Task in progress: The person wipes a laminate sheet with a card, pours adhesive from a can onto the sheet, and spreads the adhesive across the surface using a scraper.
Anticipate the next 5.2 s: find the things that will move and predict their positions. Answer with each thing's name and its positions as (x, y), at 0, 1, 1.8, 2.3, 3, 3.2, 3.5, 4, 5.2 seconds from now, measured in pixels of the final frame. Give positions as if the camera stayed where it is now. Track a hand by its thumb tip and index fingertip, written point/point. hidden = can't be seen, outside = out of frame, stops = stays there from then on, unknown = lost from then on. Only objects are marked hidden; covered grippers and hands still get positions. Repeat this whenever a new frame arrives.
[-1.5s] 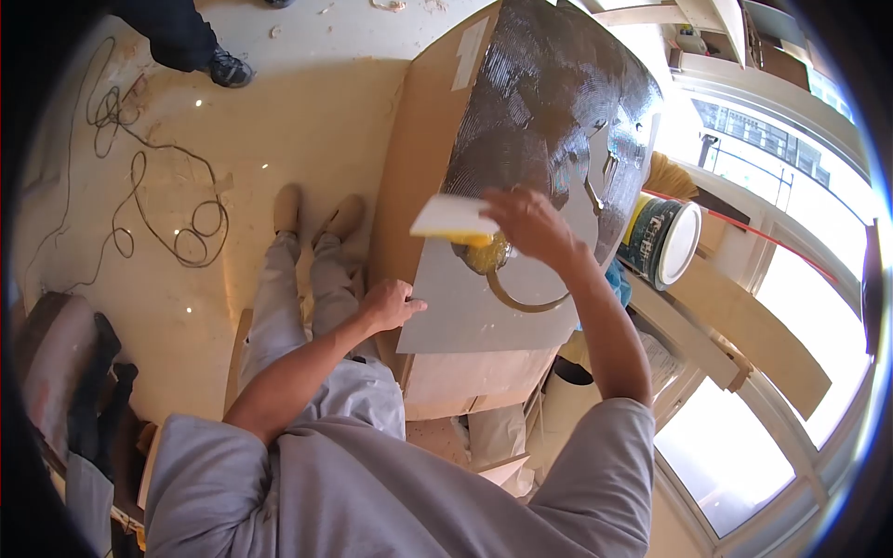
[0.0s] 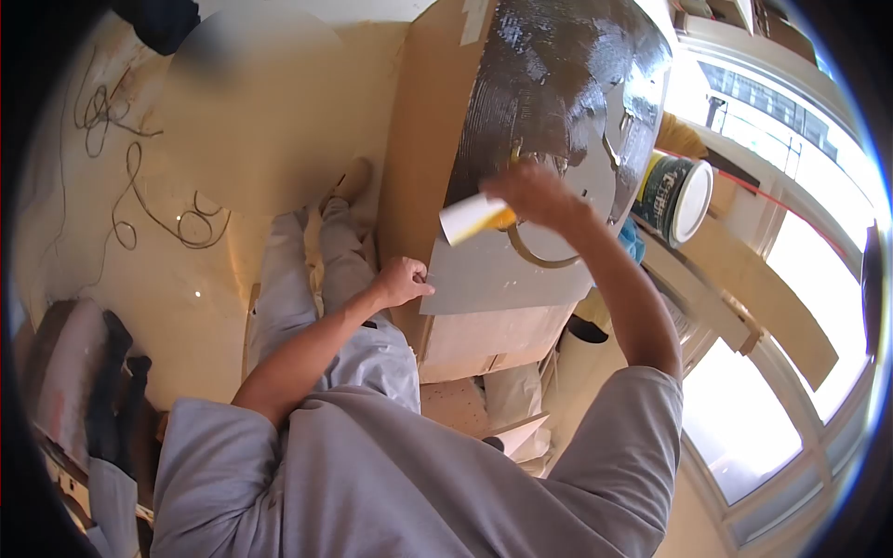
white plastic scraper: (474, 218) (505, 315) (488, 271) (513, 256) (563, 211) (566, 186) (554, 175) (549, 234) (591, 226)
gray-brown laminate sheet: (551, 146) (577, 141) (566, 119) (554, 128) (551, 71) (511, 48) (469, 49) (490, 161) (493, 242)
left hand: (430, 289)/(420, 285) outside/(350, 8) (674, 102)/(671, 101) (668, 108)/(668, 102) outside outside outside (391, 270)/(381, 276) (477, 171)/(453, 168)
right hand: (504, 196)/(496, 194) (501, 339)/(499, 327) (482, 296)/(472, 286) (507, 281)/(497, 273) (550, 231)/(545, 218) (565, 215)/(560, 203) (554, 205)/(549, 193) (548, 255)/(547, 246) (591, 238)/(599, 245)

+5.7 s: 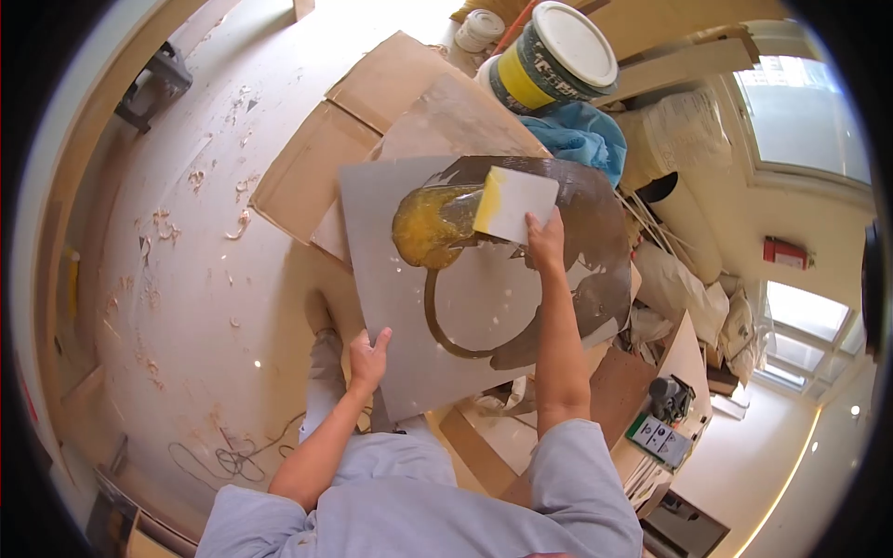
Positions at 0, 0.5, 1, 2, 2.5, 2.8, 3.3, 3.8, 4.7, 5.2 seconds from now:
white plastic scraper: (516, 205) (457, 184) (410, 184) (391, 188) (347, 213) (363, 205) (323, 185) (323, 178) (370, 215) (351, 223)
gray-brown laminate sheet: (488, 279) (465, 271) (451, 272) (415, 273) (417, 289) (410, 292) (414, 291) (405, 298) (415, 292) (389, 294)
left hand: (389, 328)/(380, 335) (365, 340)/(359, 345) (353, 348)/(350, 349) (347, 342)/(345, 341) (359, 348)/(362, 354) (352, 354)/(354, 357) (355, 353)/(358, 355) (350, 352)/(355, 357) (352, 353)/(353, 355) (334, 361)/(337, 362)
right hand: (528, 212)/(537, 204) (473, 186)/(482, 171) (438, 181)/(449, 161) (400, 186)/(406, 165) (369, 210)/(373, 188) (373, 201)/(378, 179) (339, 178)/(345, 152) (326, 167)/(322, 142) (380, 215)/(383, 195) (358, 221)/(362, 202)

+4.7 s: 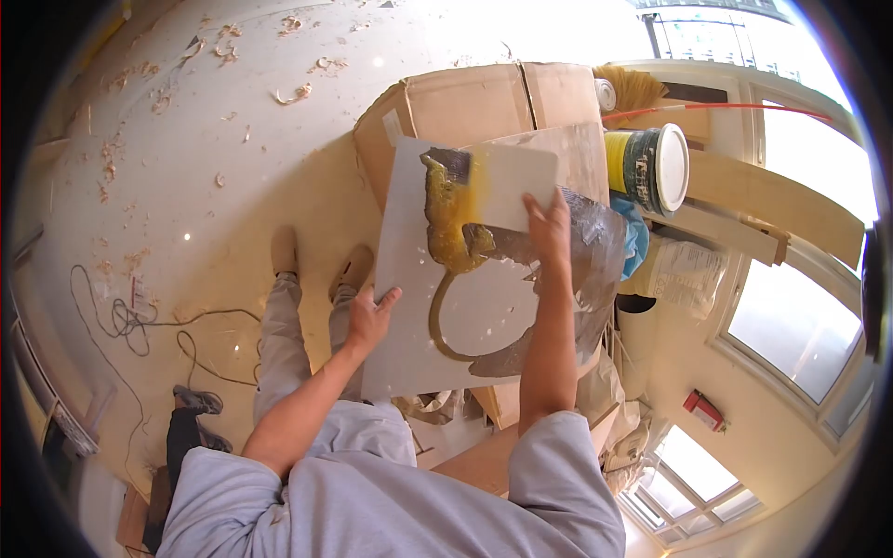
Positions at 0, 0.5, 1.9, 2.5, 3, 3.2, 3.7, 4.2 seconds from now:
white plastic scraper: (513, 187) (493, 180) (339, 148) (380, 136) (381, 102) (365, 95) (355, 104) (468, 169)
gray-brown laminate sheet: (495, 272) (470, 258) (434, 252) (435, 241) (429, 240) (429, 240) (428, 242) (443, 243)
left hand: (399, 289)/(386, 291) (370, 286)/(361, 289) (339, 286)/(333, 293) (344, 284)/(333, 295) (345, 282)/(334, 292) (345, 282)/(336, 292) (344, 282)/(334, 291) (346, 282)/(339, 282)
right hand: (525, 194)/(534, 181) (505, 184)/(514, 172) (380, 136)/(388, 112) (411, 135)/(423, 118) (402, 94)/(408, 76) (386, 89)/(397, 73) (382, 99)/(387, 82) (484, 177)/(494, 160)

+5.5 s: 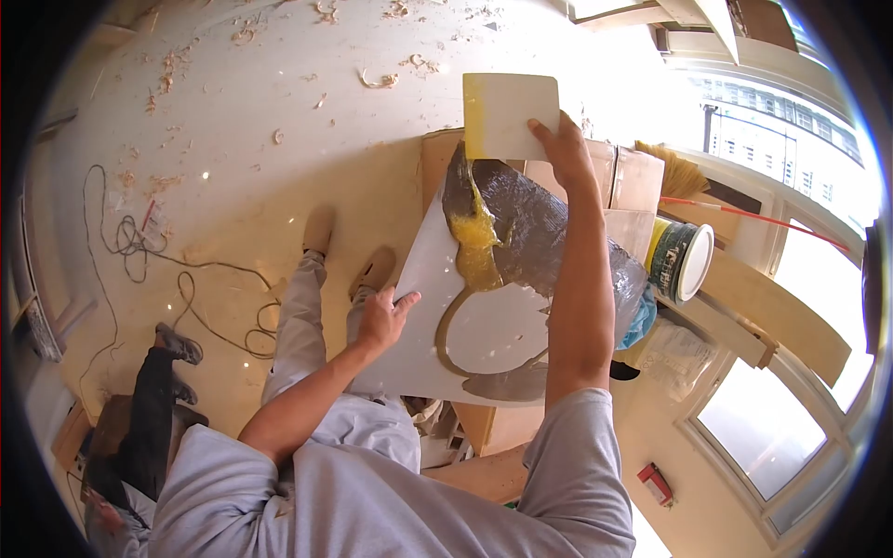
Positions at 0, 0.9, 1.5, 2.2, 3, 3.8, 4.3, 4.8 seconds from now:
white plastic scraper: (511, 117) (515, 149) (544, 169) (509, 153) (602, 237) (537, 284) (524, 260) (503, 195)
gray-brown laminate sheet: (502, 286) (506, 287) (506, 284) (505, 288) (526, 280) (517, 293) (516, 297) (508, 299)
left hand: (419, 295)/(400, 301) (422, 293)/(400, 302) (421, 292)/(398, 296) (425, 291)/(397, 302) (442, 285)/(439, 269) (407, 329)/(405, 313) (406, 326)/(400, 309) (400, 324)/(390, 297)
right hand: (529, 121)/(535, 113) (542, 156)/(548, 141) (558, 170)/(561, 155) (533, 153)/(538, 140) (615, 247)/(626, 236) (566, 306)/(566, 294) (555, 277)/(554, 269) (537, 195)/(546, 174)

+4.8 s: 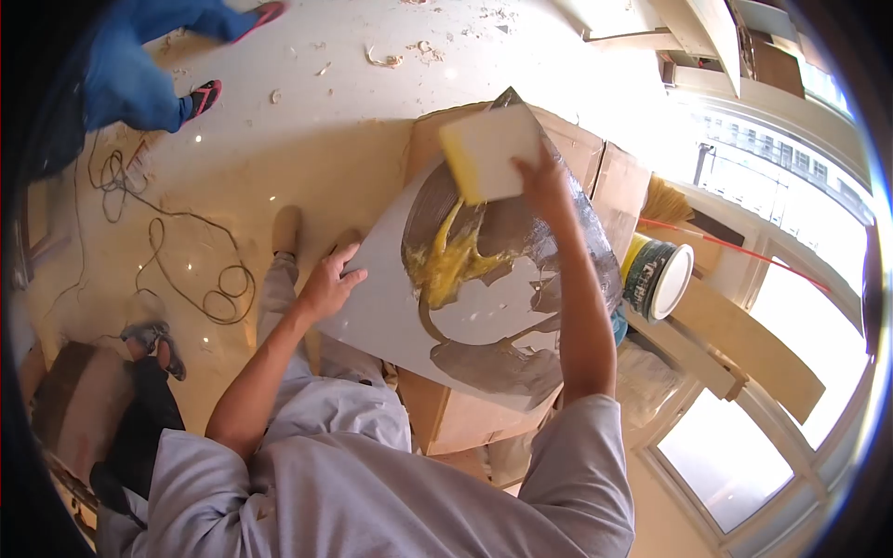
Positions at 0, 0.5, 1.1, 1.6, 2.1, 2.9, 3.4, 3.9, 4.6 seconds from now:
white plastic scraper: (491, 155) (456, 159) (516, 91) (452, 135) (553, 197) (429, 186) (512, 172) (474, 343) (530, 341)
gray-brown laminate sheet: (481, 265) (474, 260) (464, 265) (460, 270) (451, 271) (449, 291) (449, 297) (472, 284) (483, 290)
left hand: (363, 273)/(357, 246) (353, 283)/(345, 259) (351, 283)/(345, 259) (352, 280)/(345, 256) (337, 294)/(330, 296) (330, 300)/(324, 301) (330, 297)/(327, 293) (334, 289)/(328, 269) (334, 297)/(332, 286)
right hand: (526, 158)/(537, 141) (499, 149)/(507, 130) (531, 93)/(537, 82) (491, 143)/(482, 125) (569, 210)/(580, 197) (457, 192)/(463, 172) (525, 182)/(525, 161) (504, 334)/(500, 324) (546, 322)/(540, 316)

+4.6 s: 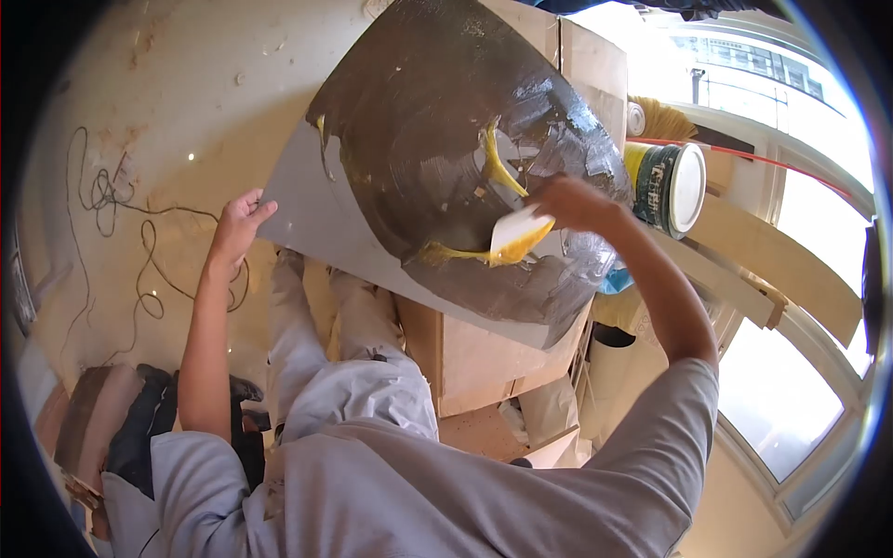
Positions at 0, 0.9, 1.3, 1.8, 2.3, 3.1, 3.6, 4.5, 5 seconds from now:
white plastic scraper: (520, 233) (542, 114) (608, 136) (596, 265) (517, 236) (588, 296) (605, 211) (565, 222) (490, 231)
gray-brown laminate sheet: (446, 174) (470, 173) (479, 172) (475, 184) (472, 191) (474, 192) (483, 189) (473, 185) (472, 192)
left hand: (274, 203)/(275, 196) (279, 204)/(282, 195) (281, 203)/(282, 193) (276, 205)/(274, 197) (269, 203)/(255, 189) (270, 204)/(258, 192) (280, 209)/(279, 200) (272, 230)/(264, 218) (273, 232)/(254, 213)
right hand: (535, 205)/(527, 201) (565, 112)/(563, 96) (628, 144)/(627, 132) (608, 271)/(610, 261) (537, 272)/(539, 266) (593, 306)/(598, 305) (614, 223)/(618, 217) (575, 261)/(579, 247) (502, 247)/(511, 244)

